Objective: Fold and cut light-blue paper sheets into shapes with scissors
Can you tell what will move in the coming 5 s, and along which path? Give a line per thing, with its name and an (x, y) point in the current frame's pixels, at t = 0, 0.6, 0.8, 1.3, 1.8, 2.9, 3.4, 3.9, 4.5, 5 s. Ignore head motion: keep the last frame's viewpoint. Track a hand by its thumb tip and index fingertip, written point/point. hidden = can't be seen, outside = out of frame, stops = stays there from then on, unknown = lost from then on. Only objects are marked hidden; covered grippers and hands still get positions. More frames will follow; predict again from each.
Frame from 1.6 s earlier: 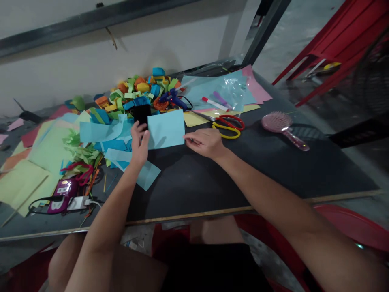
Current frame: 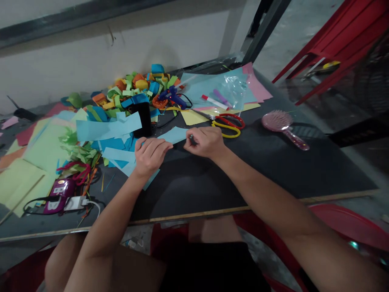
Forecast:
light-blue paper sheets: (173, 135) (169, 132) (162, 128) (126, 164) (126, 164) (160, 124) (152, 122) (151, 123) (139, 118) (136, 117)
red and yellow handled scissors: (216, 120) (216, 120) (216, 120) (216, 120) (216, 120) (216, 120) (215, 121) (213, 122) (197, 133) (194, 139)
left hand: (170, 146)/(171, 146) (159, 139)/(158, 138) (161, 141)/(159, 140) (163, 138)/(163, 133) (129, 132)/(140, 132) (153, 131)/(144, 125) (148, 128)/(147, 131) (146, 129)/(144, 136) (139, 122)/(134, 136) (135, 122)/(134, 137)
right hand: (189, 139)/(187, 140) (206, 123)/(206, 122) (195, 126)/(197, 132) (177, 140)/(178, 144) (155, 171)/(152, 157) (175, 128)/(180, 130) (223, 128)/(220, 124) (227, 131)/(225, 123) (203, 137)/(192, 147) (213, 125)/(194, 160)

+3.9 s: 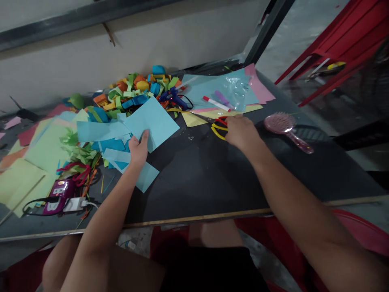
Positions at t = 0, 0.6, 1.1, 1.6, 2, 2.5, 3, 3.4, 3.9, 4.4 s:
light-blue paper sheets: (151, 124) (140, 120) (136, 118) (138, 118) (136, 117) (136, 117) (131, 118) (137, 118) (135, 119) (141, 118)
red and yellow handled scissors: (215, 123) (198, 135) (194, 141) stops
left hand: (146, 130)/(144, 138) (139, 124)/(134, 137) (136, 124)/(134, 139) (135, 126)/(137, 133) (133, 125)/(135, 134) (134, 125)/(135, 137) (130, 125)/(133, 133) (133, 127)/(135, 138) (131, 127)/(133, 138) (136, 127)/(137, 137)
right hand: (229, 133)/(226, 125) (204, 139)/(192, 149) (214, 128)/(195, 162) (212, 126)/(195, 161) stops

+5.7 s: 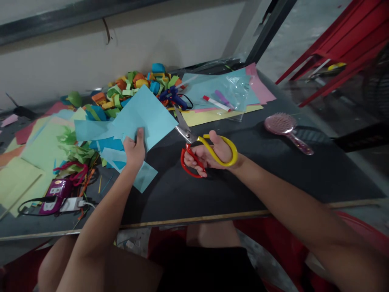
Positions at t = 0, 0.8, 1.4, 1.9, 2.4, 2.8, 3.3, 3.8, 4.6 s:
red and yellow handled scissors: (194, 142) (193, 141) (194, 140) (194, 140) (195, 140) (196, 137) (197, 134) (200, 133) (203, 131)
left hand: (140, 128)/(132, 146) (142, 127)/(133, 144) (143, 129)/(133, 144) (143, 128)/(137, 142) (143, 127)/(140, 138) (143, 128)/(139, 143) (146, 128)/(138, 145) (143, 125)/(136, 142) (145, 127)/(145, 139)
right hand: (212, 127)/(195, 161) (221, 128)/(185, 165) (222, 131)/(184, 164) (225, 132)/(182, 165) (226, 129)/(185, 163) (229, 123)/(187, 162) (220, 119)/(187, 159) unknown

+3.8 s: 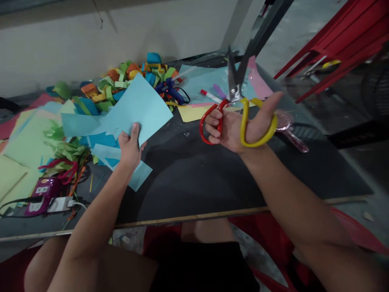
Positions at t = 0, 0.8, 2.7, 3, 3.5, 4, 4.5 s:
light-blue paper sheets: (138, 112) (128, 112) (134, 116) (124, 109) (126, 109) (128, 109) (130, 110)
red and yellow handled scissors: (196, 130) (200, 128) (202, 126) (195, 137) (189, 148) stops
left hand: (135, 121)/(129, 139) (137, 123)/(138, 136) (129, 125)/(118, 135) (130, 119)/(124, 129) unknown

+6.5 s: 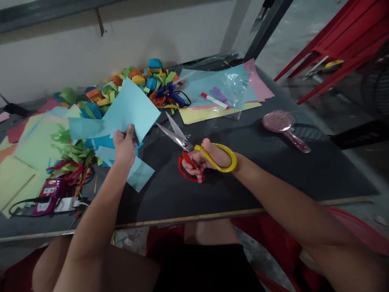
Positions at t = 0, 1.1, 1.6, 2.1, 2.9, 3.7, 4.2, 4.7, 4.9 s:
light-blue paper sheets: hidden (140, 116) (138, 116) (142, 115) (137, 113) (147, 117) stops
red and yellow handled scissors: (192, 149) (190, 144) stops
right hand: (205, 134)/(193, 169) (201, 132)/(189, 163) (198, 137)/(187, 163) (203, 136)/(187, 163) (210, 133)/(187, 163) stops

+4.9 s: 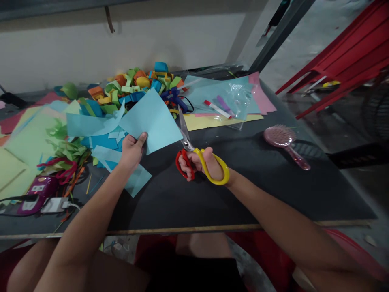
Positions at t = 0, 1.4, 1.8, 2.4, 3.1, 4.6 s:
light-blue paper sheets: (151, 122) hidden (136, 116) (145, 118) (172, 145) (162, 137)
red and yellow handled scissors: (191, 150) (194, 153) (194, 153) (212, 134) (209, 138) (209, 138)
right hand: (211, 147)/(185, 168) (207, 146)/(190, 171) (208, 146)/(191, 171) (200, 140)/(212, 143) (180, 149)/(181, 145) (179, 143)/(182, 142)

